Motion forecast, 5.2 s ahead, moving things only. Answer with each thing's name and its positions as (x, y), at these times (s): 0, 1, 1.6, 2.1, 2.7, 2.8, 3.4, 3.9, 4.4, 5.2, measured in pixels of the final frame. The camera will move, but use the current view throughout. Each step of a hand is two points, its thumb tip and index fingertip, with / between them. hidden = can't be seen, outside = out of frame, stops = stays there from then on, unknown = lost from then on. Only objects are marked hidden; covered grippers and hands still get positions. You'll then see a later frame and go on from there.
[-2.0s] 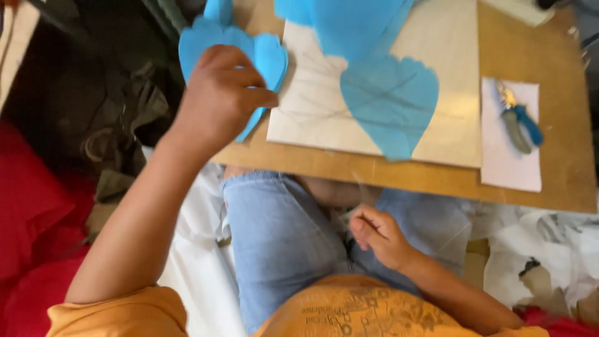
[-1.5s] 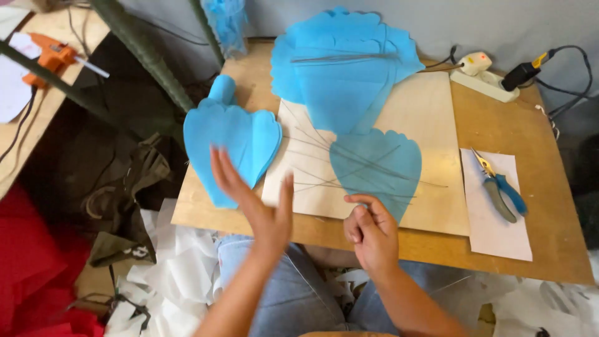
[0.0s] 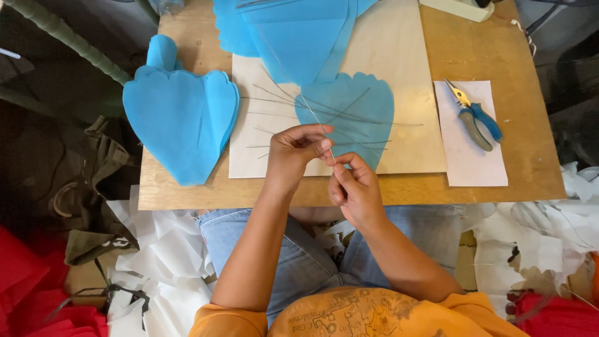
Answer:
left hand: (332, 143)/(332, 129) (328, 138)/(330, 125) (342, 159)/(337, 120) (331, 146)/(325, 115) (312, 124)/(315, 120) (320, 130)/(318, 123) (332, 137)/(331, 135) (328, 133)/(326, 131) (335, 131)/(334, 128) (327, 103)/(332, 103)
right hand: (337, 166)/(330, 163) (338, 160)/(326, 160) (344, 160)/(333, 169) (339, 162)/(328, 170) (338, 175)/(325, 173) (339, 176)/(327, 173) (337, 165)/(330, 157) (338, 165)/(330, 158) (343, 164)/(334, 150) (333, 171)/(325, 157)

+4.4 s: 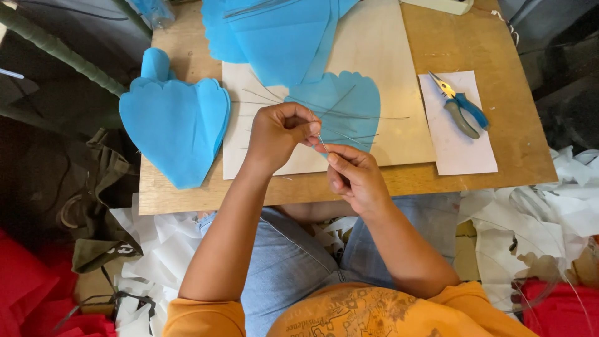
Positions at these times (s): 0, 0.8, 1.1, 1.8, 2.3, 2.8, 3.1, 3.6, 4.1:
left hand: (319, 126)/(318, 123) (310, 100)/(314, 100) (306, 97)/(317, 99) (321, 120)/(323, 116) (334, 141)/(329, 125) (318, 126)/(311, 107) (326, 134)/(319, 115) (324, 131)/(324, 114) (313, 125)/(311, 113)
right hand: (330, 158)/(321, 145) (321, 166)/(313, 153) (326, 160)/(318, 149) (332, 154)/(326, 141) (335, 154)/(331, 149) (336, 158)/(329, 155) (338, 159)/(332, 155) (334, 171)/(326, 167) (332, 167)/(326, 162)

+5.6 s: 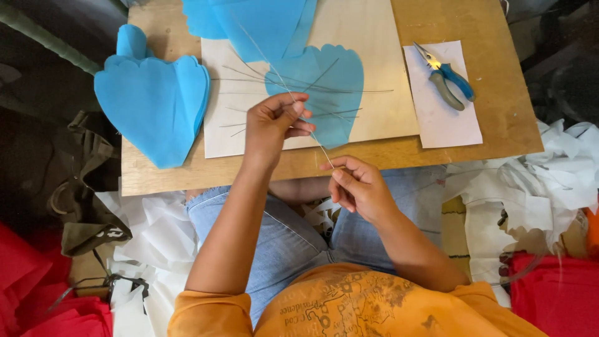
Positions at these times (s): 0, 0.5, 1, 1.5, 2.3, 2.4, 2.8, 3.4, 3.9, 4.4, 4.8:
long thin silver wire: (323, 150) (321, 155) (328, 159) (324, 163) (330, 161) (334, 158) (328, 157) (326, 162) (317, 153) (301, 161) (331, 164)
left hand: (303, 104)/(309, 98) (317, 128)/(320, 126) (329, 143)/(327, 118) (319, 137)/(317, 118) (277, 117)/(277, 111) (288, 124)/(287, 118) (317, 147)/(320, 144) (313, 143)/(315, 135) (297, 132)/(296, 126) (231, 126)/(230, 122) (305, 154)/(303, 141)
right hand: (334, 172)/(323, 165) (328, 172)/(321, 173) (331, 173)/(323, 173) (329, 174)/(325, 150) (369, 191)/(357, 174) (384, 187)/(371, 170) (345, 166)/(333, 155) (335, 172)/(325, 155) (334, 175)/(322, 160) (350, 183)/(339, 178) (357, 173)/(349, 163)

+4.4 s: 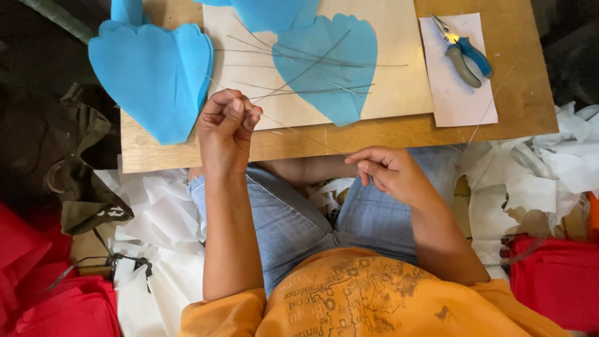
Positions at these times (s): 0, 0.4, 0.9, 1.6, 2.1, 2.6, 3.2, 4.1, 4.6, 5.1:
long thin silver wire: (314, 140) (344, 144) (486, 124) (417, 97) (418, 102) (416, 109) (418, 111) (366, 108) (350, 147) (350, 149)
short cut wire piece: hidden hidden hidden hidden hidden hidden (289, 66) (313, 72) (323, 88) (324, 92)
left hand: (241, 102)/(240, 97) (318, 133)/(316, 120) (216, 24)/(220, 12) (226, 19)/(232, 24) (291, 26)/(288, 34) (292, 91)/(285, 85) (275, 74)/(279, 73) (340, 102)/(334, 95) (346, 126)/(340, 116) (347, 135)/(342, 119)
right hand: (363, 164)/(351, 160) (370, 155)/(361, 144) (499, 129)/(496, 120) (421, 122)/(413, 118) (420, 125)/(414, 119) (420, 125)/(413, 118) (418, 124)/(413, 116) (369, 125)/(369, 117) (353, 163)/(354, 158) (352, 160)/(354, 157)

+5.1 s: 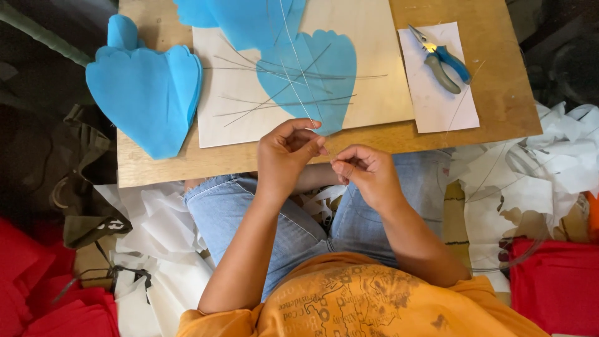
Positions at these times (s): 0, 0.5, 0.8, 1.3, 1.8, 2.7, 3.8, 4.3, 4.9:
long thin silver wire: (328, 154) (328, 165) (327, 155) (330, 152) (323, 157) (325, 153) (323, 149) (308, 144) (307, 149)
short cut wire piece: (299, 101) (287, 115) (301, 131) (295, 134) (295, 131) (300, 132) (293, 123) (285, 112) (280, 126)
left hand: (324, 141)/(319, 126) (297, 125)/(289, 109) (319, 137)/(312, 122) (289, 123)/(285, 123) (300, 129)/(290, 120) (304, 134)/(296, 111) (287, 113)/(286, 88) (276, 108)/(288, 99) (270, 105)/(276, 115)
right hand: (332, 165)/(334, 162) (340, 182)/(342, 177) (335, 171)/(336, 166) (336, 165)/(330, 160) (332, 168)/(330, 161) (330, 169)/(327, 165) (328, 168)/(327, 163) (324, 173)/(320, 168) (325, 177)/(323, 173)

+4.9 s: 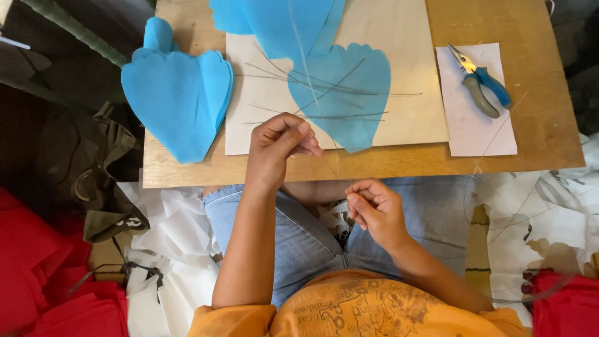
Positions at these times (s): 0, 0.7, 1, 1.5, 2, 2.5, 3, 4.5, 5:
long thin silver wire: (337, 168) (343, 166) (344, 167) (333, 170) (324, 178) (321, 174) (325, 178) (390, 181) (389, 193)
short cut wire piece: (314, 145) (317, 139) (317, 137) (310, 136) (299, 133) (294, 134) (300, 139) (378, 166) (375, 173)
left hand: (306, 123)/(310, 133) (311, 122)/(314, 129) (312, 123)/(315, 128) (299, 116)/(296, 114) (280, 102)/(278, 99) (282, 115)/(282, 109) (288, 116)/(286, 111) (367, 150)/(365, 138) (361, 153)/(360, 142)
right hand: (351, 196)/(349, 192) (348, 189)/(347, 184) (347, 190)/(347, 184) (347, 200)/(345, 193) (344, 210)/(342, 202) (352, 217)/(346, 211) (353, 223)/(349, 213) (356, 131)/(356, 128) (351, 136)/(348, 116)

